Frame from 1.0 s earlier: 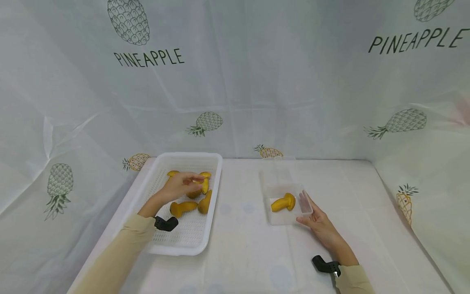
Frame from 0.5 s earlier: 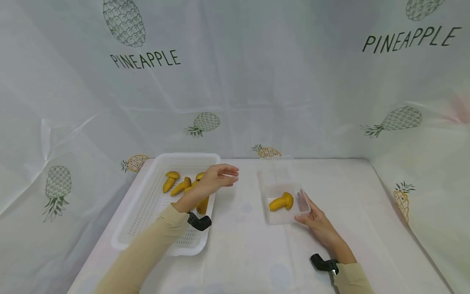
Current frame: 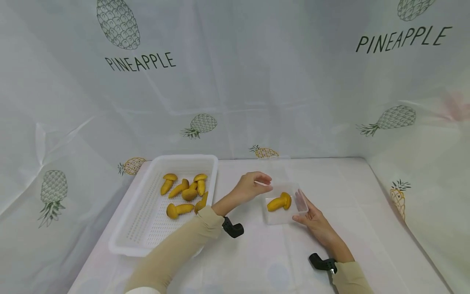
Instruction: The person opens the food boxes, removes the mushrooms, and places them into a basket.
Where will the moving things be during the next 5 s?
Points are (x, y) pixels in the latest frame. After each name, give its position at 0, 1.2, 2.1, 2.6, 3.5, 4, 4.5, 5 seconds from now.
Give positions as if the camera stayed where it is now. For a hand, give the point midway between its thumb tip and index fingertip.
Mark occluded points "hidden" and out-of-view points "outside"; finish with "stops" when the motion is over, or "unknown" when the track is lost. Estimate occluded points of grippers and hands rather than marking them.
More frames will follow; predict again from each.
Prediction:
yellow mushroom: (281, 202) (287, 199) (290, 201) (291, 199) (288, 186) (256, 172) (217, 175) (193, 197)
left hand: (274, 186) (293, 202) (296, 203) (298, 202) (298, 185) (265, 169) (222, 172) (198, 196)

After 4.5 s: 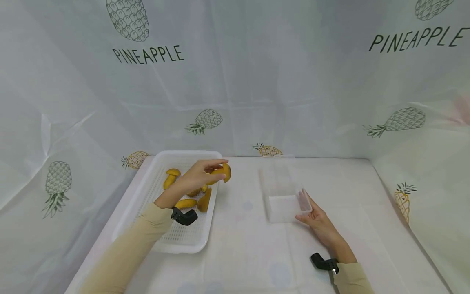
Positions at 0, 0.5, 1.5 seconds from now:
yellow mushroom: (222, 172) (198, 193) (189, 219)
left hand: (227, 169) (202, 192) (196, 220)

